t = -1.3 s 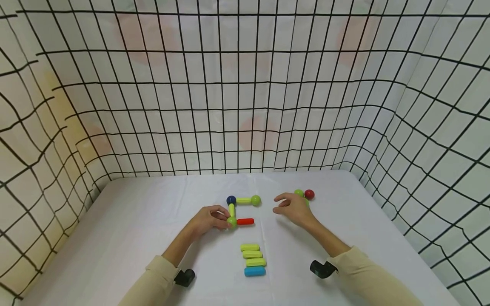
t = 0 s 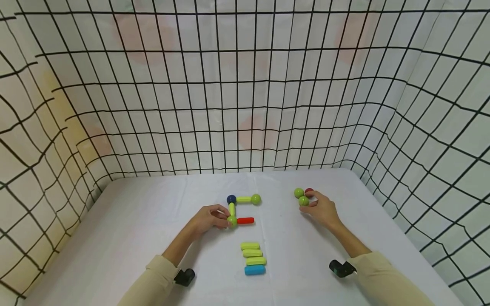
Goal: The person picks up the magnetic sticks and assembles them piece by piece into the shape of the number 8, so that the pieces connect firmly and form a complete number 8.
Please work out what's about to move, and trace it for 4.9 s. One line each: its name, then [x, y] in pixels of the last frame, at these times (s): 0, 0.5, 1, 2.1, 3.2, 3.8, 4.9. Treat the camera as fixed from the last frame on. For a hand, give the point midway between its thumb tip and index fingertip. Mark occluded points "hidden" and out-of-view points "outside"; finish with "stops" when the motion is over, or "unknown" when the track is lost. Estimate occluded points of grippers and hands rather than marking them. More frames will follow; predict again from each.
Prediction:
green magnetic ball: [304, 201] [303, 202] [300, 206] [266, 219] [260, 220] stops
right hand: [307, 201] [306, 203] [303, 206] [268, 219] [262, 220] [262, 219] [250, 238]

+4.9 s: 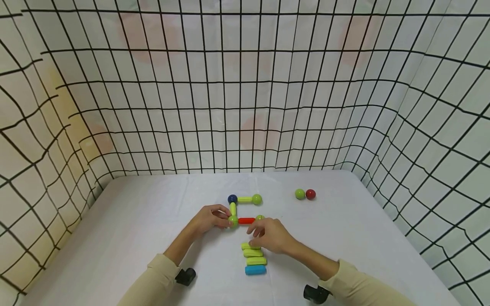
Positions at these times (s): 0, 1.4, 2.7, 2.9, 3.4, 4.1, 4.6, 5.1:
lime magnetic stick: [249, 246] [251, 241] [257, 209] [258, 204] [260, 204] [259, 207] stops
right hand: [251, 238] [251, 242] [258, 208] [260, 204] [261, 200] [261, 202] stops

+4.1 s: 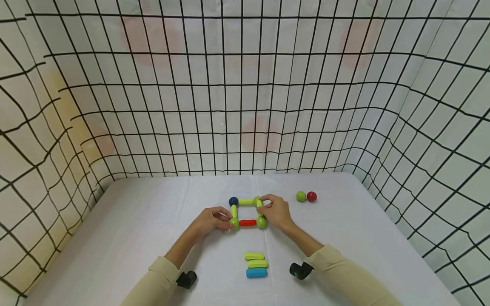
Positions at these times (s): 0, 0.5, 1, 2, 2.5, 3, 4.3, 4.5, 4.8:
right hand: [262, 204] [262, 205] [263, 207] [263, 206] [263, 206] [267, 204] [252, 249] [252, 251] [254, 254]

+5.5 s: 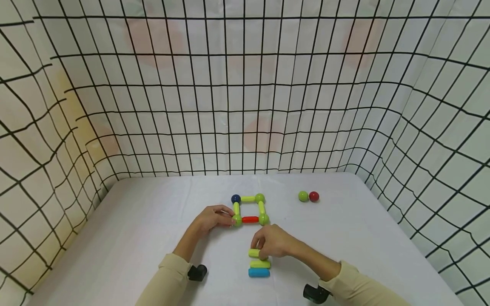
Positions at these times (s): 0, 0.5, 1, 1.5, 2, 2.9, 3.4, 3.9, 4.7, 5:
lime magnetic stick: [256, 253] [256, 252] [251, 244] [244, 237] [241, 234] stops
right hand: [259, 254] [258, 254] [253, 245] [246, 237] [243, 235] stops

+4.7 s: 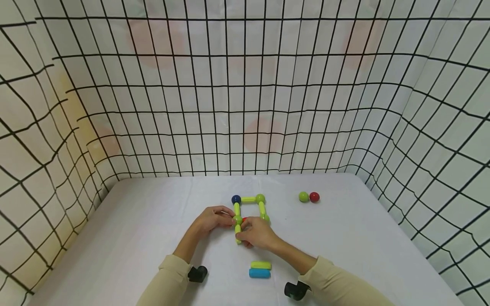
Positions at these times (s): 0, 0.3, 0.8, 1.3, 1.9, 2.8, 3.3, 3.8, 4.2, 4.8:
green magnetic ball: [303, 197] [303, 197] [303, 197] [303, 197] [303, 197] [304, 196] [301, 199] [298, 200] [286, 209] [269, 219]
right hand: [241, 233] [241, 233] [250, 221] [274, 205] [300, 195] [305, 194] [304, 198] [300, 200] [288, 209] [270, 221]

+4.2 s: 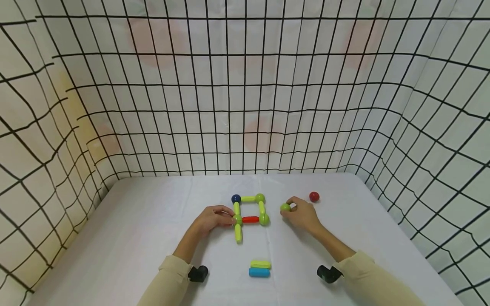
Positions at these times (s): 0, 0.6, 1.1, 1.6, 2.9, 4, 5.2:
green magnetic ball: [286, 208] [269, 218] [252, 233] [244, 241] [241, 245] [237, 245] [237, 244]
right hand: [288, 209] [270, 220] [253, 235] [245, 243] [243, 247] stops

